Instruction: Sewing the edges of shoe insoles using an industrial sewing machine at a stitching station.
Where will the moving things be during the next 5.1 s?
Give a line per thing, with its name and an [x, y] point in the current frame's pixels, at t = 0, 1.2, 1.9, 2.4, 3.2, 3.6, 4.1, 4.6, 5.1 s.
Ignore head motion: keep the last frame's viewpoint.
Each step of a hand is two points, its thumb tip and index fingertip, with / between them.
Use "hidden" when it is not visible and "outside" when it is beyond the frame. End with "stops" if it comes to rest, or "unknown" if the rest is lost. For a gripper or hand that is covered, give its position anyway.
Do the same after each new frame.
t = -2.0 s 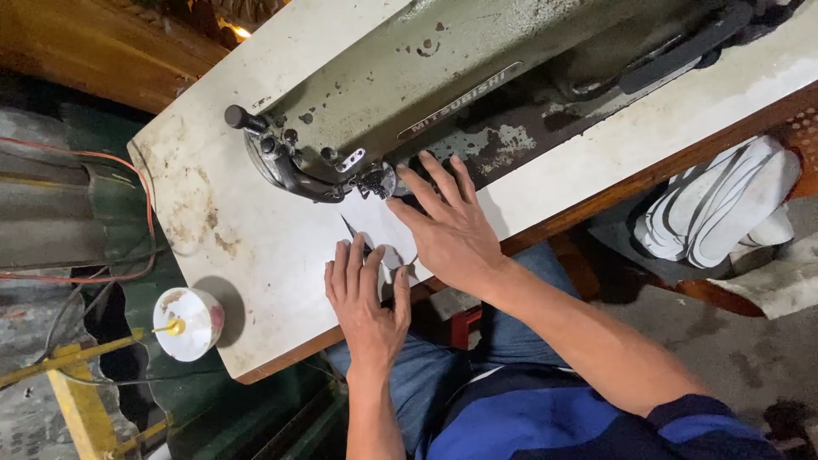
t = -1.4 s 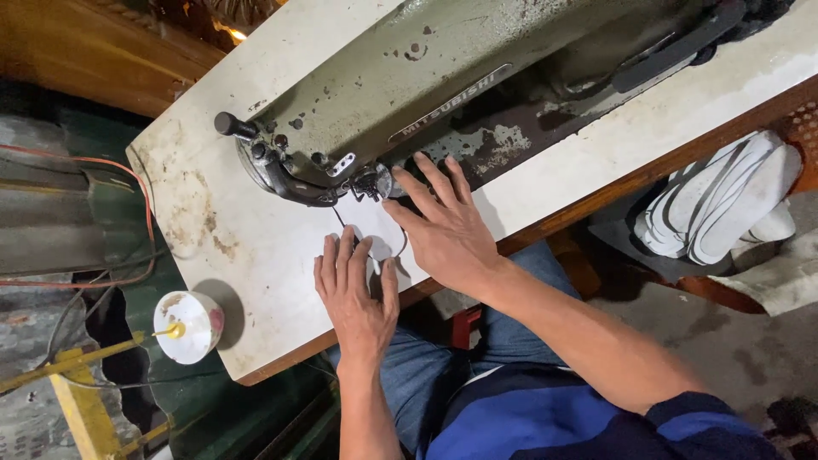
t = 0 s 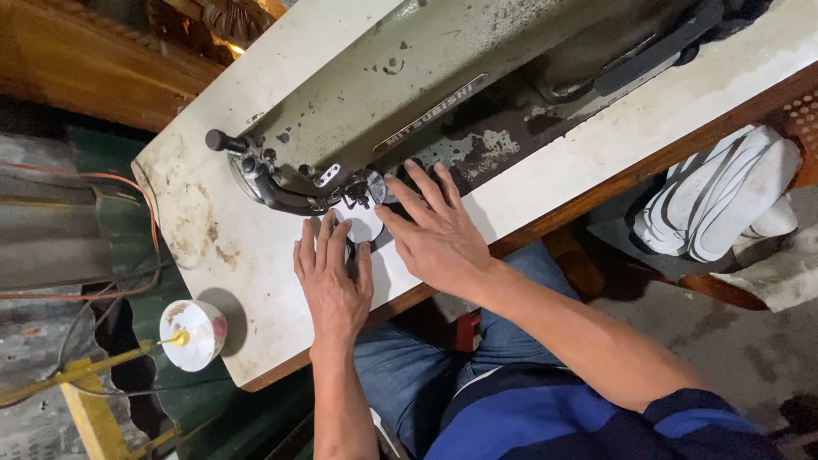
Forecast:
white shoe insole: [354, 217] [347, 210] [290, 207] [315, 241] [374, 262] [375, 261] [374, 256] [371, 249] [368, 242]
left hand: [364, 248]/[347, 222] [327, 210]/[320, 187] [327, 229]/[318, 211] [349, 258]/[335, 237] [405, 316]/[380, 285] [406, 330]/[386, 305] [398, 328]/[385, 300] [394, 317]/[377, 293] [386, 307]/[370, 285]

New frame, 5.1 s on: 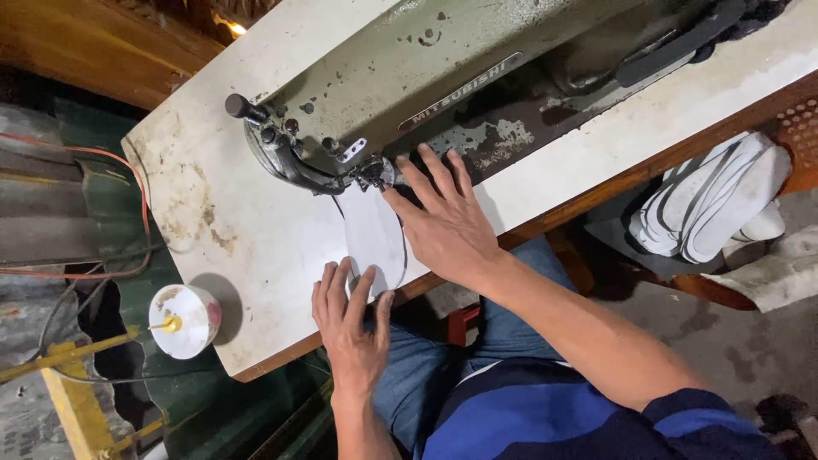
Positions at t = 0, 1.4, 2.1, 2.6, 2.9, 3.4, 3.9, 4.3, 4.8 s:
white shoe insole: [372, 226] [365, 212] [363, 206] [361, 205] [359, 205] [361, 203] [357, 204] [352, 199] [352, 199]
left hand: [388, 294]/[373, 270] [381, 267]/[363, 248] [379, 252]/[360, 235] [377, 244]/[356, 228] [377, 238]/[355, 223] [374, 237]/[355, 221] [319, 216]/[321, 209] [308, 203]/[311, 175] [313, 199]/[309, 180]

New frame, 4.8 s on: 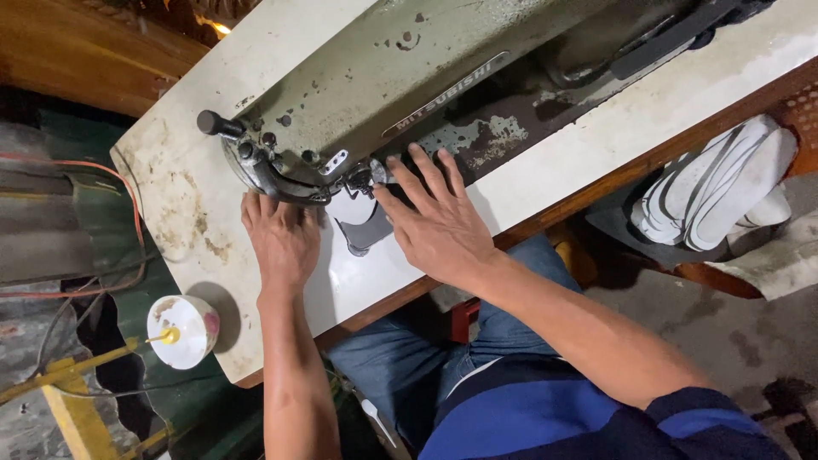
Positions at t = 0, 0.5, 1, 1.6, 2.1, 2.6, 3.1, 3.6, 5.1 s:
white shoe insole: [346, 206] [298, 205] [299, 225] [324, 240] [369, 261] [377, 251] [374, 243] [370, 234] [361, 218]
left hand: [307, 205]/[302, 185] [324, 214]/[295, 193] [331, 236]/[295, 215] [347, 274]/[320, 255] [400, 313]/[373, 288] [432, 313]/[393, 281] [420, 304]/[388, 275] [415, 291]/[382, 261] [389, 265]/[365, 235]
right hand: [393, 218]/[378, 192] [390, 218]/[380, 196] [388, 219]/[374, 196] [392, 220]/[375, 198] [402, 224]/[375, 197] [405, 221]/[377, 198] [409, 224]/[377, 198] [406, 220]/[380, 201] [401, 221]/[382, 203]

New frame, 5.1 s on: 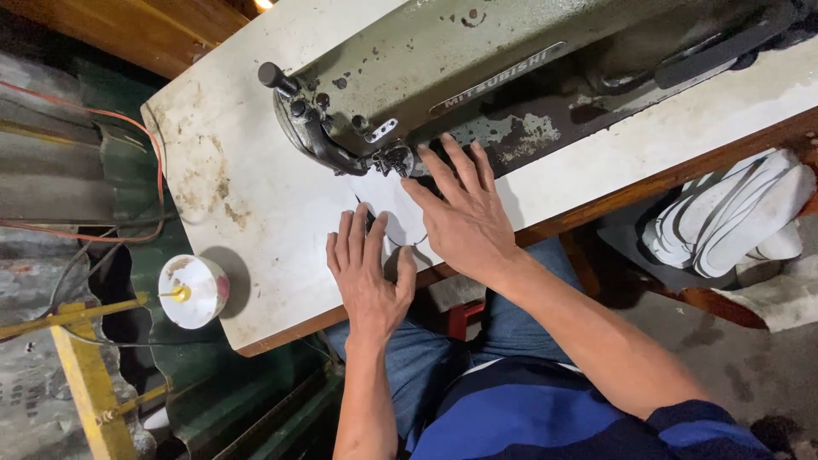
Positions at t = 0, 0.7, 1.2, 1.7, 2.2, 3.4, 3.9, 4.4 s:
white shoe insole: [385, 198] [391, 187] [410, 169] [396, 171] [363, 170] [302, 150] [271, 162] [276, 146]
white shoe insole: hidden hidden hidden hidden hidden [794, 282] [444, 275] [411, 270]
left hand: [406, 247]/[386, 216] [420, 227]/[382, 202] [416, 223]/[376, 184] [407, 212]/[362, 177] [390, 211]/[349, 177] [381, 206]/[333, 168] [371, 220]/[337, 177] [372, 209]/[332, 177]
right hand: [424, 205]/[408, 185] [464, 263]/[442, 254] [646, 280]/[643, 263] [713, 241]/[746, 243] [702, 249]/[750, 248] [669, 314]/[692, 301] [482, 346]/[468, 339] [463, 330]/[447, 313]

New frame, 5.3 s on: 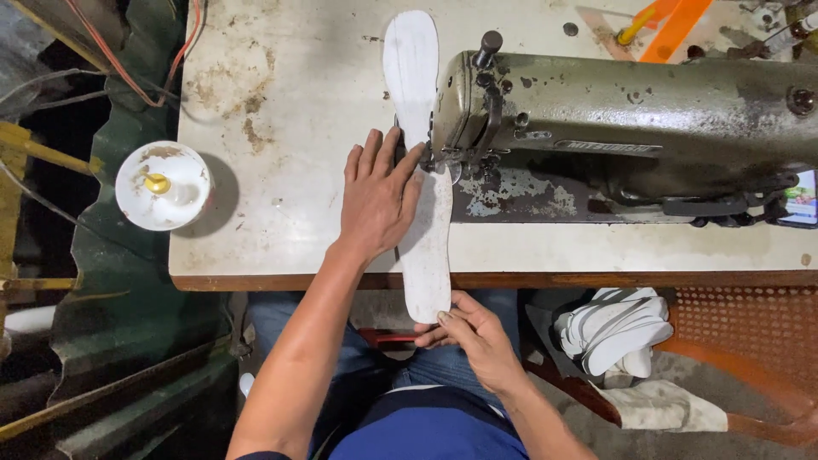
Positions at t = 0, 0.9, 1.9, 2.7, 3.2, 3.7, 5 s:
white shoe insole: [412, 84] [282, 62] [206, 39] [218, 44] stops
white shoe insole: [427, 243] [430, 228] [427, 206] [436, 197] [443, 193] [445, 192] [424, 161]
left hand: [417, 177]/[421, 146] [291, 109]/[258, 104] [261, 79]/[214, 63] [387, 158]/[384, 136] [407, 176]/[409, 148] [410, 181]/[402, 159] [407, 179]/[411, 151]
right hand: [440, 315]/[425, 301] [440, 309]/[444, 252] [437, 286]/[446, 238] [441, 273]/[450, 234] [446, 267]/[461, 225] [455, 265]/[467, 215] [433, 238]/[452, 202]

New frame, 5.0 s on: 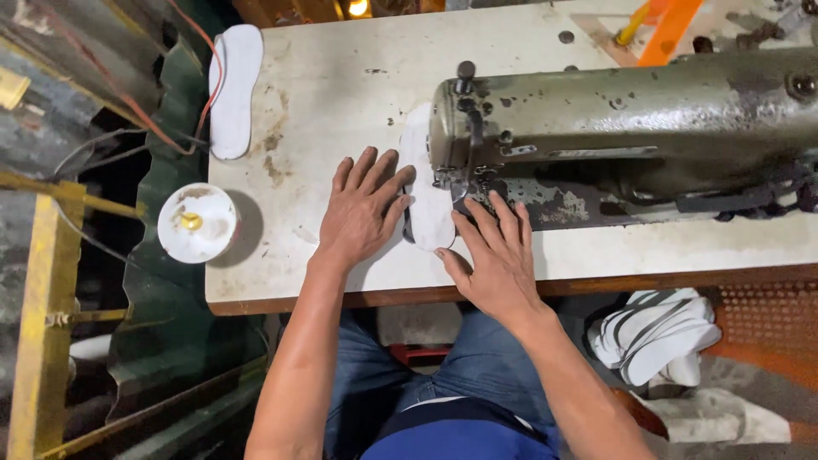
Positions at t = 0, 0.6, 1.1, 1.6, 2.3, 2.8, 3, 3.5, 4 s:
white shoe insole: [424, 179] [421, 167] [421, 162] [420, 155] [421, 146] [420, 137] [419, 137] [407, 137] [383, 152]
left hand: [410, 198]/[412, 171] [409, 197]/[412, 168] [409, 197]/[415, 169] [410, 197]/[415, 169] [415, 172]/[422, 147] [410, 167]/[416, 145] [411, 167]/[415, 144] [403, 173]/[404, 149] [391, 193]/[386, 168]
right hand: [437, 252]/[454, 216] [439, 242]/[454, 204] [439, 241]/[455, 202] stops

